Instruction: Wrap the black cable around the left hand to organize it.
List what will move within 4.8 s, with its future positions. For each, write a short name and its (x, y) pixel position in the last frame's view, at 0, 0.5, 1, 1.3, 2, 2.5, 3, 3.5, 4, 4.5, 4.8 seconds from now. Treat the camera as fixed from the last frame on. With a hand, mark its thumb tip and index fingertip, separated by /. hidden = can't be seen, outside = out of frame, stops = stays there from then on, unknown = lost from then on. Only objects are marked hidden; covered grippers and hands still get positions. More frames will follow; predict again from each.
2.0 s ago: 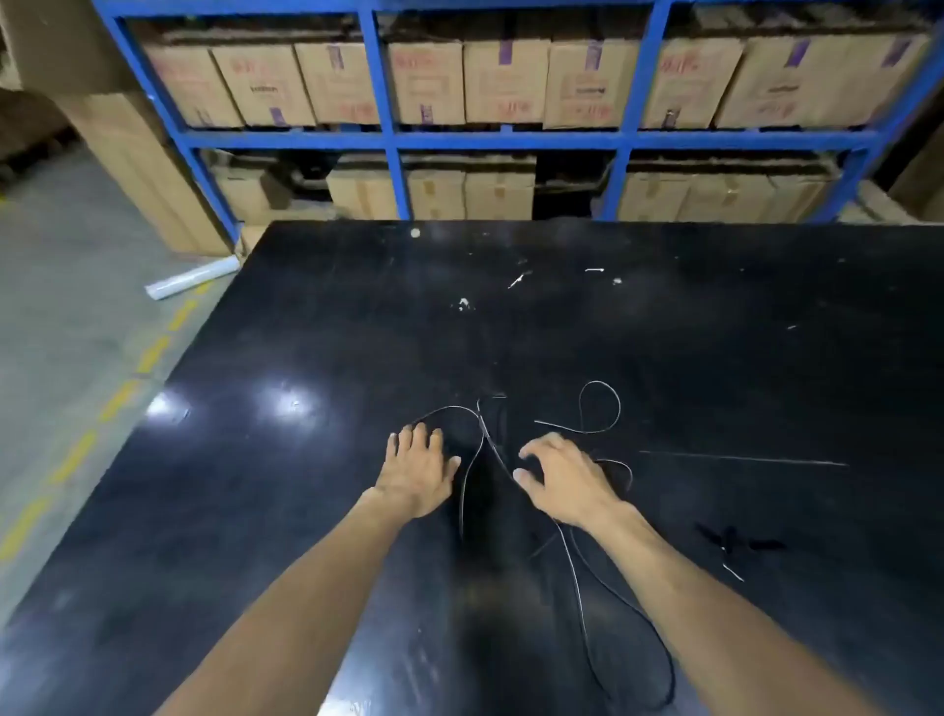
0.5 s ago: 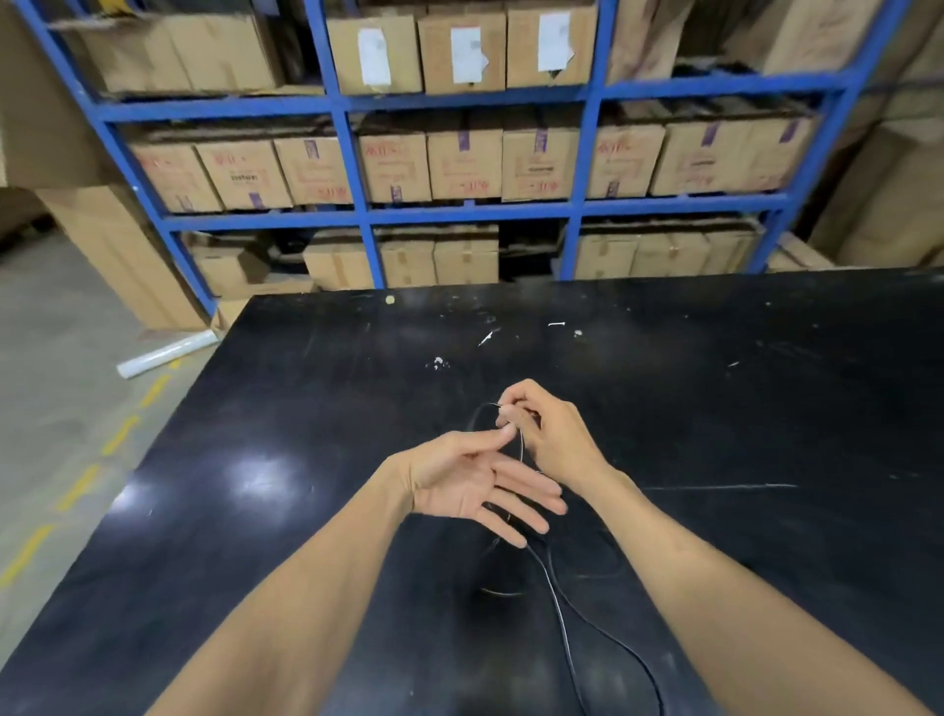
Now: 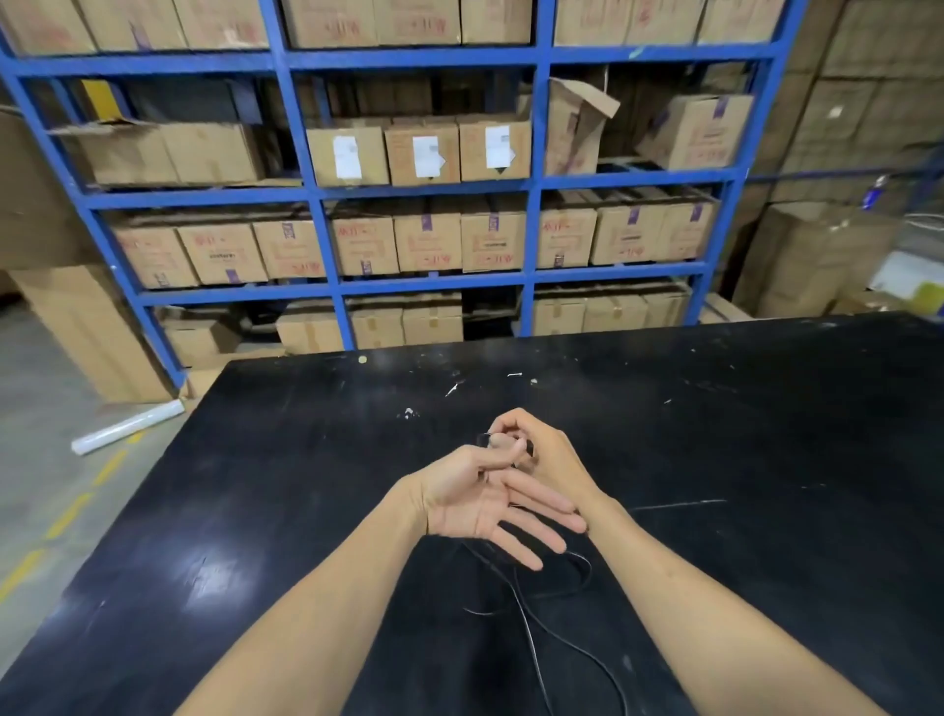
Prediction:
black cable: (513, 576) (578, 432) (667, 452) (657, 396) (597, 341) (622, 273) (582, 330) (645, 262) (590, 330) (657, 317) (554, 242)
left hand: (535, 448)/(569, 515) (495, 290)/(518, 306) (607, 381)/(620, 400) (648, 337)/(674, 349) (502, 293)/(540, 306) (592, 219)/(637, 220) (529, 277)/(539, 295) (616, 206)/(660, 206) (554, 288)/(580, 304) (655, 253)/(695, 262) (501, 189)/(537, 190)
right hand: (499, 444)/(492, 439) (590, 431)/(587, 462) (655, 387)/(647, 376) (639, 331)/(632, 338) (666, 287)/(668, 303) (615, 314)/(607, 337) (662, 268)/(673, 287) (609, 314)/(611, 324) (658, 272)/(652, 269) (620, 296)/(620, 299) (615, 337)/(607, 360)

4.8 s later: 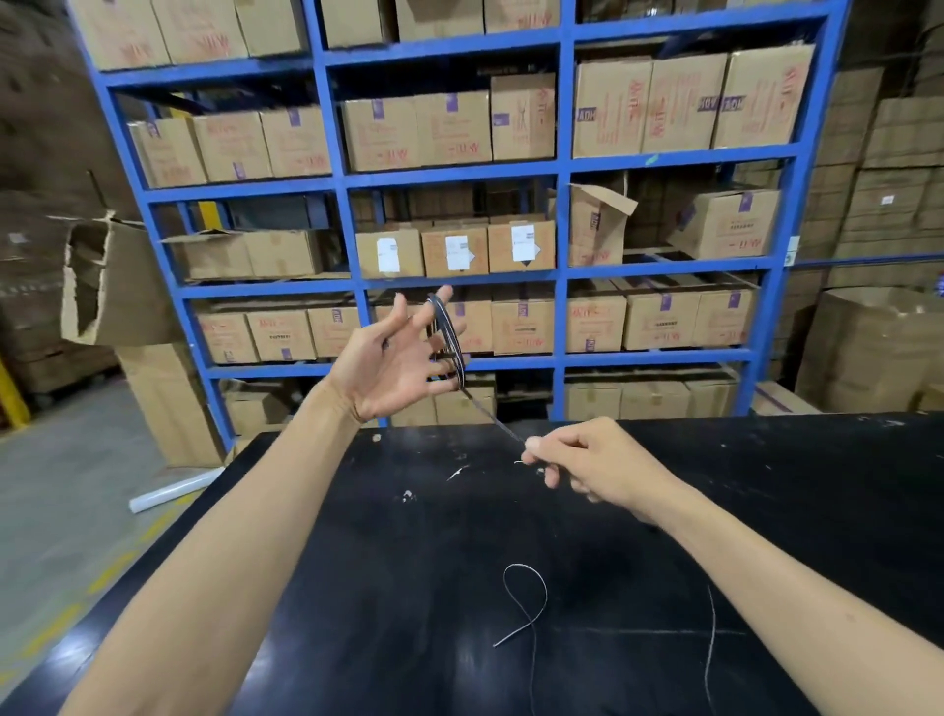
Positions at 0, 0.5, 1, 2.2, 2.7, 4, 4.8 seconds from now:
black cable: (451, 345) (542, 445) (455, 354) (465, 397) (577, 503) (454, 395) (431, 377)
left hand: (417, 298)/(460, 296) (530, 404)/(574, 419) (426, 307)/(467, 311) (456, 350)/(479, 380) (564, 426)/(626, 456) (448, 347)/(468, 388) (421, 327)/(456, 347)
right hand: (531, 436)/(523, 459) (552, 322)/(561, 331) (509, 443)/(502, 460) (546, 390)/(543, 405) (571, 336)/(566, 340) (512, 347)/(505, 374) (507, 422)/(505, 442)

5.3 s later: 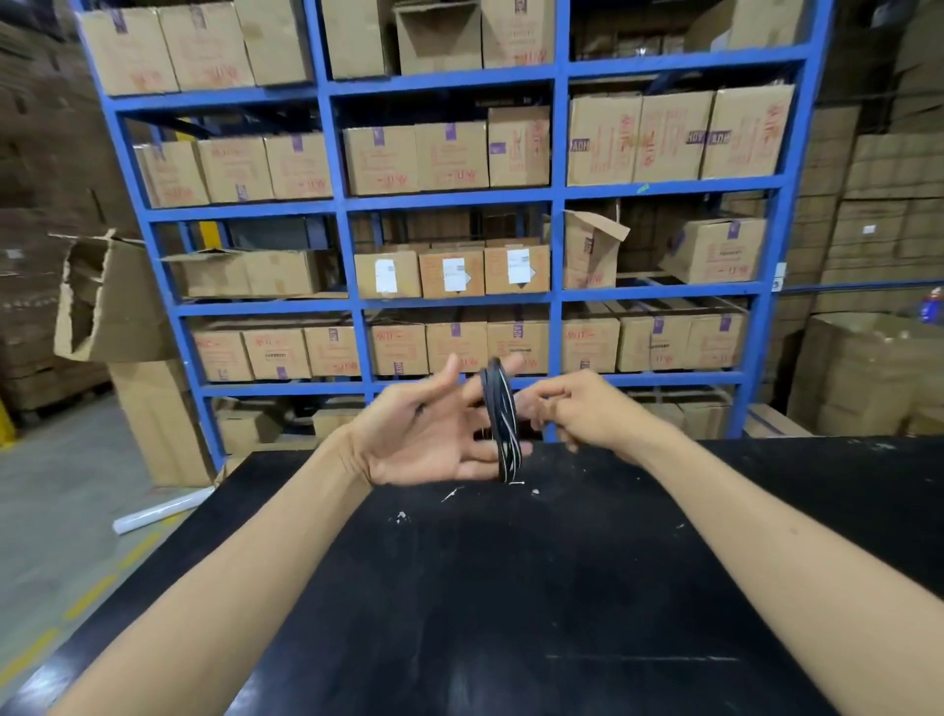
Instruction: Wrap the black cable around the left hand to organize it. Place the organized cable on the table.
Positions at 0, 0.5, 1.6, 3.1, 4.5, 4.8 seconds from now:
black cable: (501, 419) (439, 410) (479, 369) (528, 407) (500, 499) (499, 486)
left hand: (472, 362)/(525, 370) (431, 365)/(460, 379) (437, 336)/(488, 332) (446, 342)/(466, 341) (518, 433)/(513, 465) (489, 435)/(488, 454)
right hand: (520, 399)/(507, 404) (515, 436)/(519, 456) (516, 418)/(512, 409) (549, 416)/(552, 443) (507, 461)/(518, 468) (502, 434)/(487, 435)

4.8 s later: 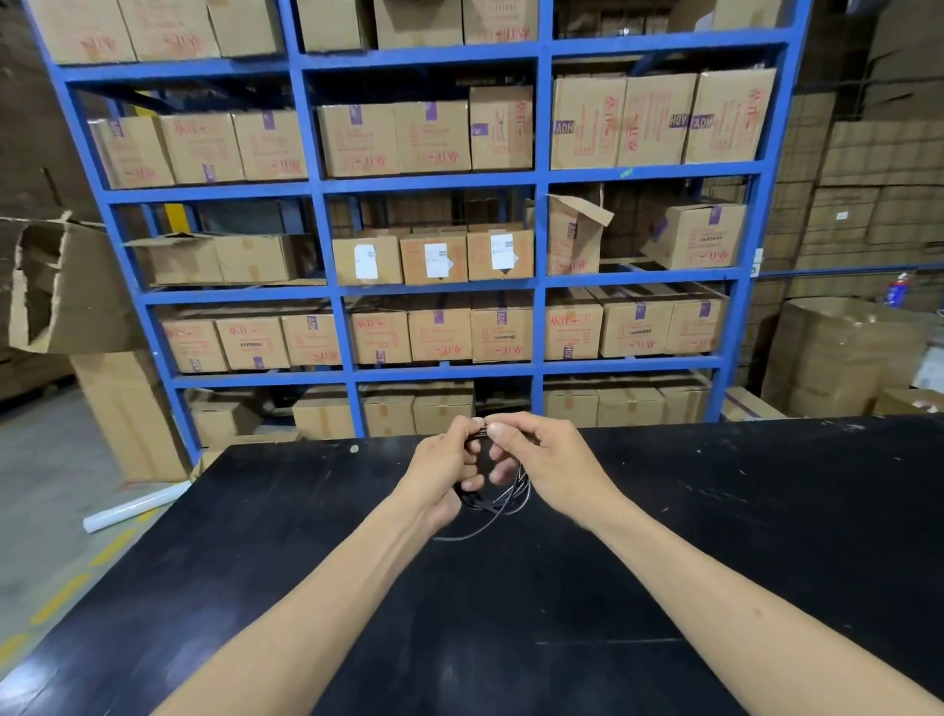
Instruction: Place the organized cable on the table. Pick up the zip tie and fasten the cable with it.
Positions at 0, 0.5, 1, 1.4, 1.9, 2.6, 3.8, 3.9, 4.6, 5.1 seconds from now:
black cable: (491, 480) (452, 518) (473, 535) (610, 599) (625, 657) (603, 607) (584, 592) (582, 589) (570, 591) (574, 562)
black tie with white tag: hidden hidden hidden outside outside (649, 598) (581, 553) (576, 545) (575, 539) (577, 511)
left hand: (479, 427)/(480, 447) (445, 464)/(453, 467) (458, 500)/(464, 485) (596, 563)/(608, 561) (614, 620)/(619, 622) (587, 572)/(594, 574) (580, 553)/(587, 551) (573, 548)/(581, 547) (567, 547)/(577, 543) (568, 523)/(575, 516)
right hand: (494, 426)/(478, 428) (453, 448)/(465, 457) (473, 486)/(484, 496) (612, 552)/(627, 564) outside (650, 614)/(643, 622) (607, 583)/(600, 577) (597, 582)/(598, 584) (595, 537)/(596, 540) (593, 519)/(587, 486)

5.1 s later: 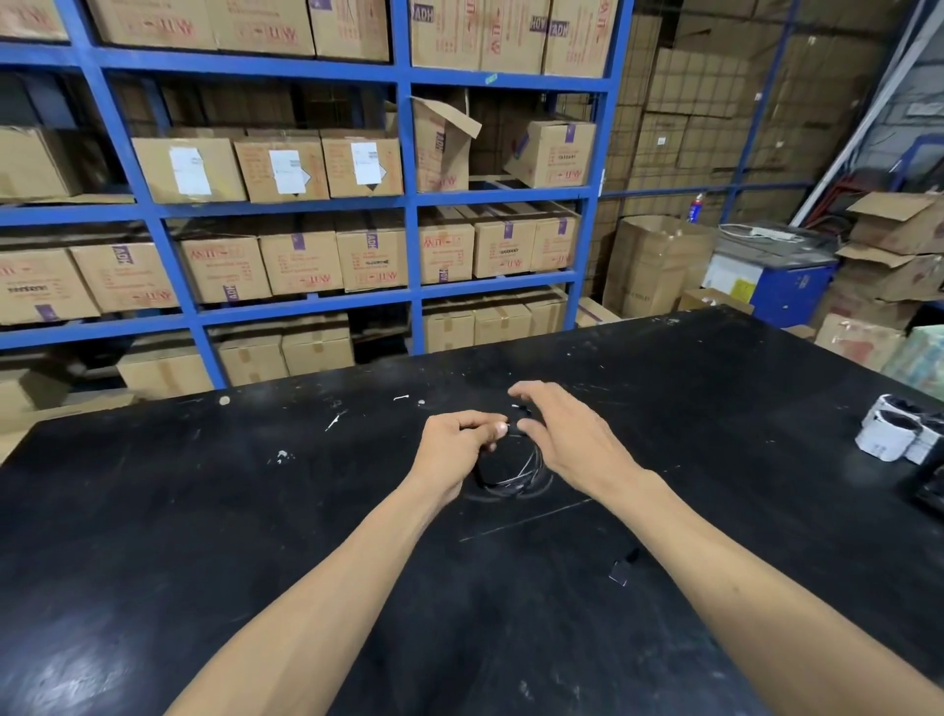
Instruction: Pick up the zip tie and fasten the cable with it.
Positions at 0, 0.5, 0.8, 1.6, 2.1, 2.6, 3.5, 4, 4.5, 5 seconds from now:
black cable: (510, 462) (507, 425) (521, 428) (534, 446) (604, 487) (579, 506) (591, 475) (575, 467) (537, 446) (517, 458)
black tie with white tag: (521, 415) (509, 441) (516, 446) (535, 475) (605, 513) (579, 527) (593, 498) (587, 500) (553, 486) (521, 489)
black cable tie: (625, 565) (625, 565) (625, 565) (625, 565) (625, 565) (625, 565) (592, 478) (555, 437) (524, 410) (514, 414)
left hand: (501, 430)/(507, 422) (471, 424)/(479, 404) (499, 379)/(511, 390) (512, 415)/(520, 411) (587, 462)/(594, 477) (560, 485)/(567, 490) (574, 454)/(575, 453) (558, 447)/(565, 447) (518, 430)/(525, 420) (498, 429)/(507, 424)
right hand: (524, 421)/(515, 393) (517, 453)/(519, 419) (551, 437)/(523, 402) (543, 408)/(531, 400) (617, 453)/(602, 457) (658, 535)/(646, 525) (608, 484)/(605, 482) (569, 454)/(570, 454) (529, 434)/(524, 432) (526, 433)/(518, 429)

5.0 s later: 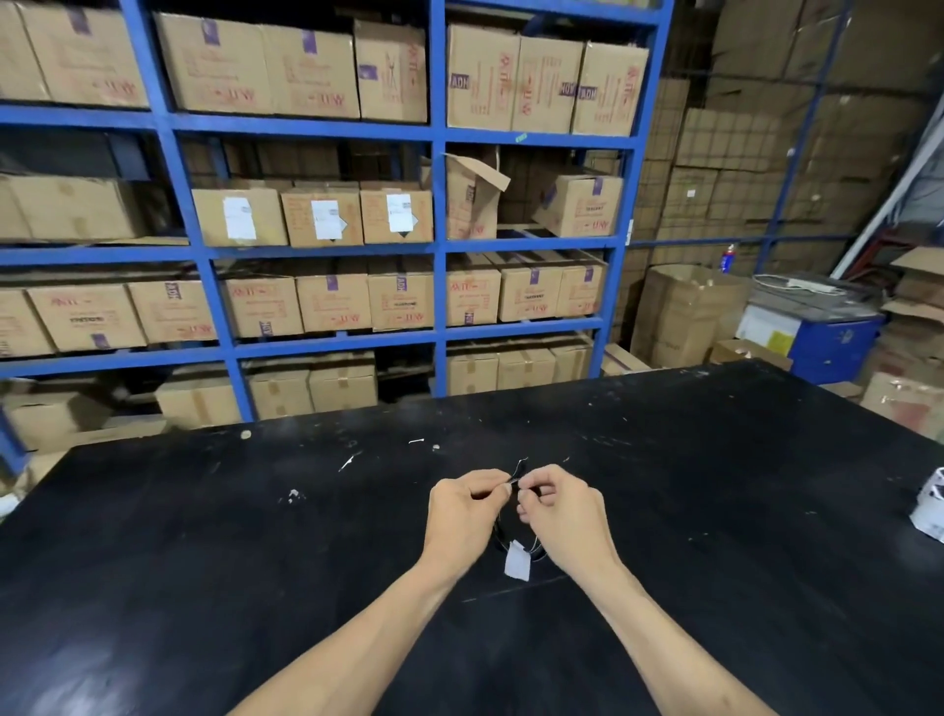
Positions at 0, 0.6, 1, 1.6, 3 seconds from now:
black cable: (519, 521) (531, 508) (527, 513) (521, 510) (517, 608)
black tie with white tag: (518, 559) (531, 544) (512, 554) (481, 517) (490, 599)
black cable tie: (519, 472) (527, 455) (529, 461) (551, 474) (543, 601)
left hand: (501, 488)/(510, 483) (516, 470)/(521, 466) (519, 480)/(522, 474) (513, 467)/(509, 461) (481, 596)/(479, 600)
right hand: (530, 494)/(521, 491) (556, 497)/(535, 472) (545, 456)/(536, 458) (550, 466)/(547, 450) (548, 595)/(544, 588)

